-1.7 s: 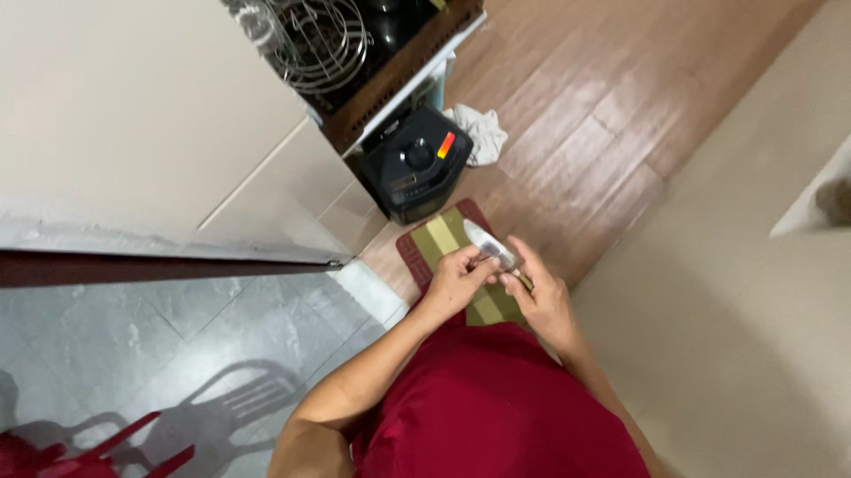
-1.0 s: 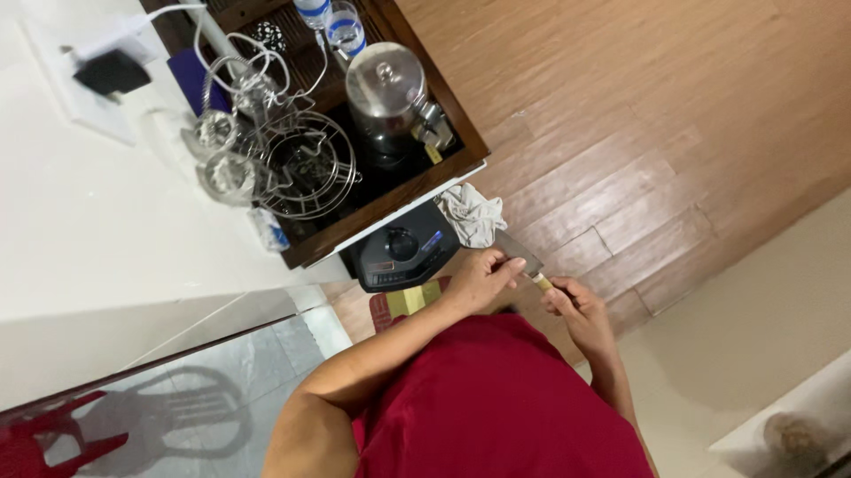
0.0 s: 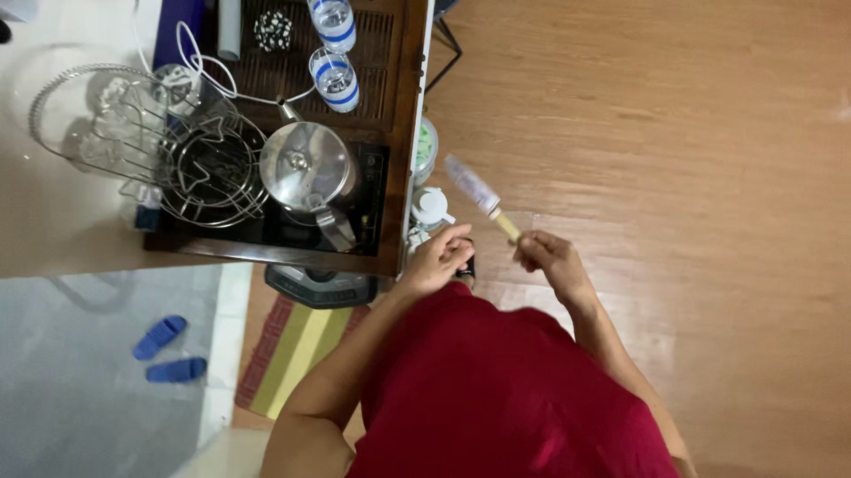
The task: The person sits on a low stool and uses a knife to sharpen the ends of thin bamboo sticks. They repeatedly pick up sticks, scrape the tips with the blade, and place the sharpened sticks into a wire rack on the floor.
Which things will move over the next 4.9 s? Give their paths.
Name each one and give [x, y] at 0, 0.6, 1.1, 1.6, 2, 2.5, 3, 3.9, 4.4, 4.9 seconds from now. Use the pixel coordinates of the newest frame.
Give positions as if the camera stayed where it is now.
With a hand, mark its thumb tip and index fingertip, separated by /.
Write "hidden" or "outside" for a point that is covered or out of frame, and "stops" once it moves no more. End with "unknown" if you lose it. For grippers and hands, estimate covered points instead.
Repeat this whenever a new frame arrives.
knife with pale wooden handle: [489, 208] [470, 30] outside outside outside outside hidden hidden hidden hidden
knife with black and red handle: hidden outside outside outside outside [479, 167] [399, 365] outside outside outside
left hand: [468, 257]/[467, 239] [469, 9]/outside outside outside outside [548, 207]/[547, 184] [472, 432]/[464, 430] outside outside outside
right hand: [523, 247]/[513, 250] [499, 55]/[491, 63] outside/[464, 6] outside outside [429, 123]/[420, 165] [365, 387]/[353, 399] outside outside outside

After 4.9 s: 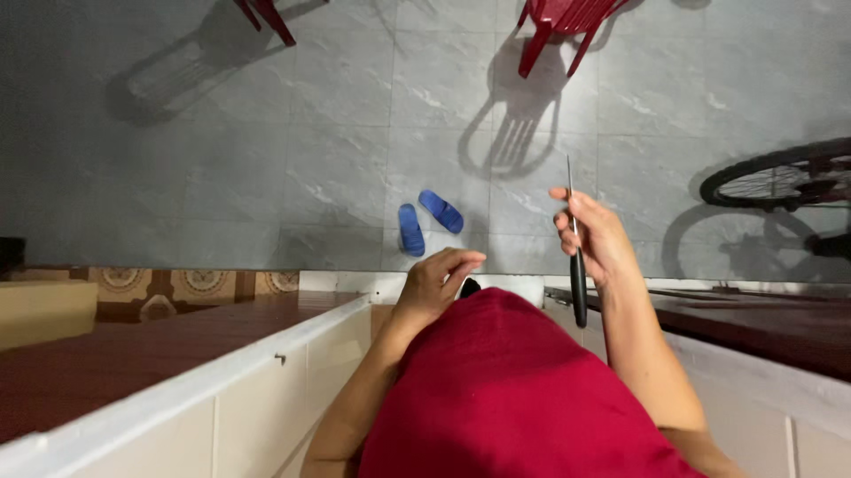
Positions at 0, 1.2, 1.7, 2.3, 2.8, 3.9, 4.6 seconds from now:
knife with black and red handle: [574, 243] outside outside outside outside outside outside
left hand: [471, 264]/[478, 256] outside outside outside outside outside outside
right hand: [575, 195]/[556, 192] outside outside outside outside outside outside

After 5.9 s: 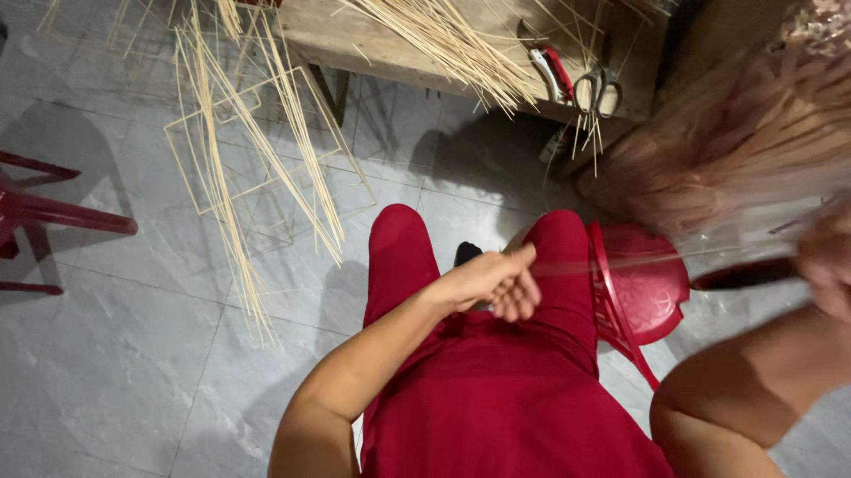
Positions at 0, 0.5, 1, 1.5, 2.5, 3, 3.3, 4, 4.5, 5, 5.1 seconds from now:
knife with black and red handle: hidden [545, 218] [536, 279] [527, 272] [520, 279] [521, 273] [522, 274] [530, 278] [513, 287] [433, 319] [449, 283]
long thin bamboo strip: [638, 262] [483, 246] [489, 233] [490, 230] [494, 240] [490, 223] [491, 222] [494, 224] [494, 205] [420, 235] [427, 232]
left hand: [530, 245]/[541, 281] [498, 227]/[506, 201] [495, 236]/[500, 213] [497, 234]/[497, 217] [493, 231]/[494, 214] [490, 230]/[490, 217] [488, 231]/[490, 220] [487, 242]/[494, 237] [435, 248]/[444, 253] [377, 365]/[371, 375] [368, 380]/[359, 390]

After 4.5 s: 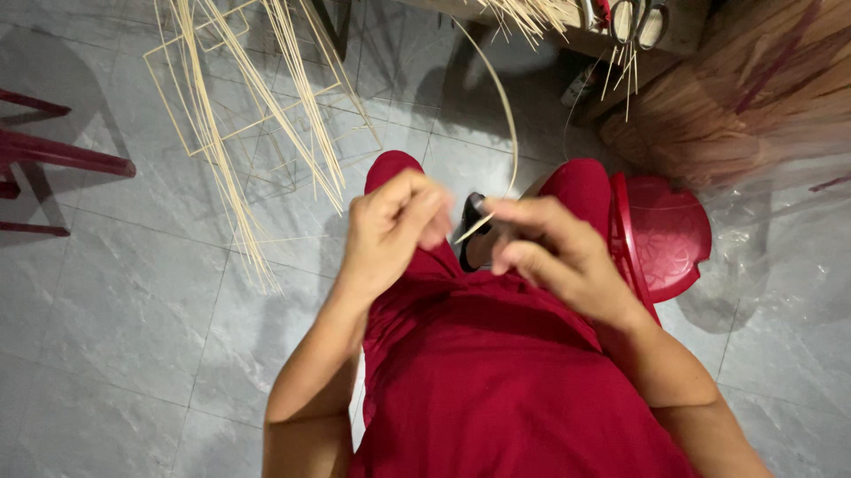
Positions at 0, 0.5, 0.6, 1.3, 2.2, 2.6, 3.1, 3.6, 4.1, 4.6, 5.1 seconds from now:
knife with black and red handle: [529, 243] [438, 274] [457, 235] [494, 168] [511, 168] [588, 136] [665, 101] [695, 88] [721, 124] [513, 211] [495, 203]
long thin bamboo strip: [513, 146] [427, 181] [434, 177] [460, 212] [469, 165] [500, 158] [522, 153] [539, 145] [456, 127] [493, 199] [458, 187]
thin bamboo sliver: hidden hidden hidden hidden hidden hidden hidden hidden [436, 78] [501, 187] [456, 190]
left hand: [443, 196]/[453, 202] [376, 321]/[370, 331] [366, 336]/[357, 346] [410, 262]/[394, 187] [473, 190]/[477, 158] [430, 231]/[446, 218] [393, 270]/[413, 259] [386, 272]/[405, 262] [369, 253]/[382, 236] [456, 237]/[472, 232] [441, 221]/[444, 218]
right hand: [506, 252]/[488, 206] [423, 283]/[405, 244] [437, 245]/[422, 203] [477, 178]/[465, 138] [482, 170]/[510, 103] [555, 122]/[578, 64] [644, 59]/[667, 9] [682, 50]/[710, 3] [716, 62]/[739, 23] [486, 187]/[473, 183] [462, 183]/[453, 183]

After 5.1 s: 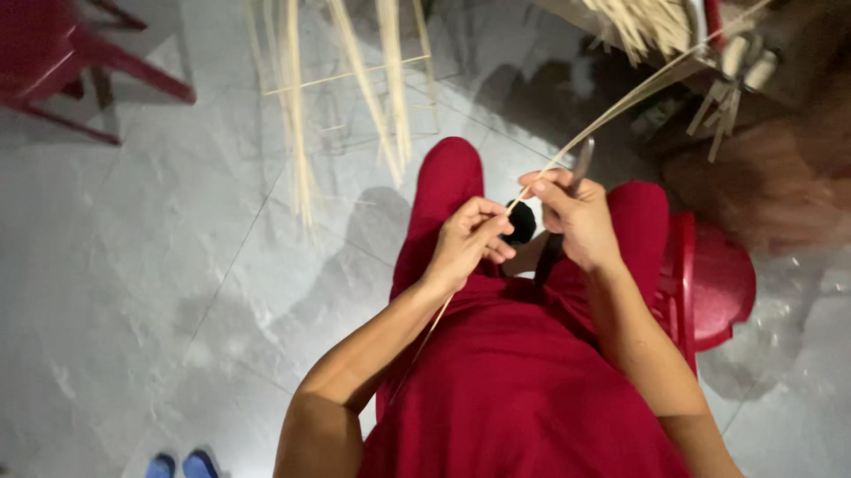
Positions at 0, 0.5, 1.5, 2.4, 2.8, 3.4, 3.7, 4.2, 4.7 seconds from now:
knife with black and red handle: [565, 212] [556, 187] [592, 203] [587, 201] [569, 199] [564, 188] [668, 161] [778, 158] [652, 226]
long thin bamboo strip: [529, 187] [513, 186] [567, 186] [562, 186] [544, 188] [528, 181] [590, 161] [621, 177] [583, 217]
thin bamboo sliver: [527, 190] [441, 141] [261, 86] [255, 52] [255, 50] hidden hidden hidden hidden
left hand: [502, 217]/[504, 215] [425, 176]/[427, 171] [264, 88]/[264, 86] [301, 100]/[288, 90] [306, 102]/[293, 85] [517, 230]/[531, 219] [470, 257]/[486, 251] [423, 270]/[431, 274] [516, 190]/[528, 155]
right hand: [537, 185]/[527, 182] [537, 159]/[533, 160] [579, 166]/[575, 169] [570, 168]/[567, 169] [553, 163]/[547, 165] [541, 157]/[543, 153] [656, 120]/[658, 116] [794, 101]/[796, 104] [614, 191]/[613, 182]

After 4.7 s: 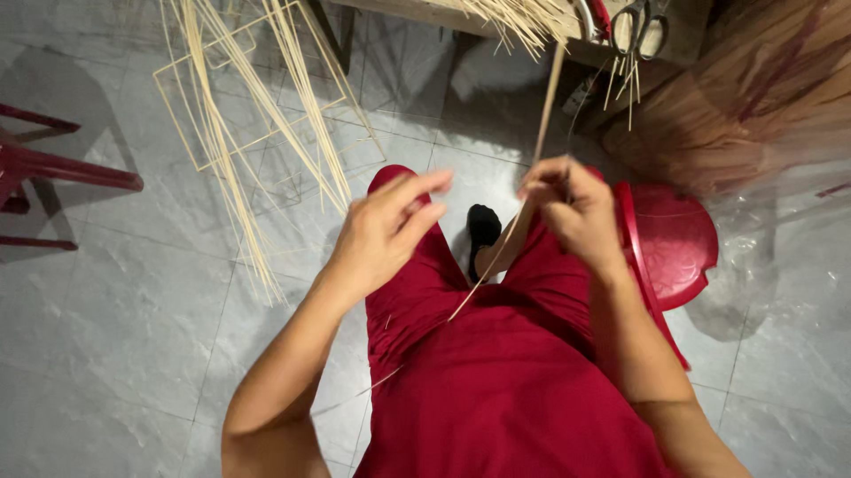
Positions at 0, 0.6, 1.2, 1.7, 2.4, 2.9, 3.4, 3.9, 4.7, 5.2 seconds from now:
knife with black and red handle: [578, 212] [577, 202] [538, 238] [533, 238] [526, 229] [535, 237] [531, 235] [526, 233] [531, 231] [513, 224]
long thin bamboo strip: [516, 219] [471, 281] [461, 278] [455, 284] [444, 292] [445, 285] [440, 295] [436, 297] [436, 298] [474, 218]
left hand: [438, 214]/[441, 179] [516, 161]/[528, 121] [513, 183]/[519, 144] [507, 185]/[517, 146] [505, 179]/[515, 143] [499, 188]/[507, 167] [502, 185]/[509, 151] [490, 184]/[505, 153] [499, 178]/[500, 163] [460, 51]/[465, 37]
right hand: [537, 188]/[533, 180] [586, 170]/[557, 126] [547, 212]/[526, 158] [540, 213]/[523, 162] [530, 206]/[527, 158] [548, 211]/[529, 161] [541, 213]/[527, 161] [533, 209]/[525, 160] [546, 197]/[529, 147] [483, 200]/[473, 196]

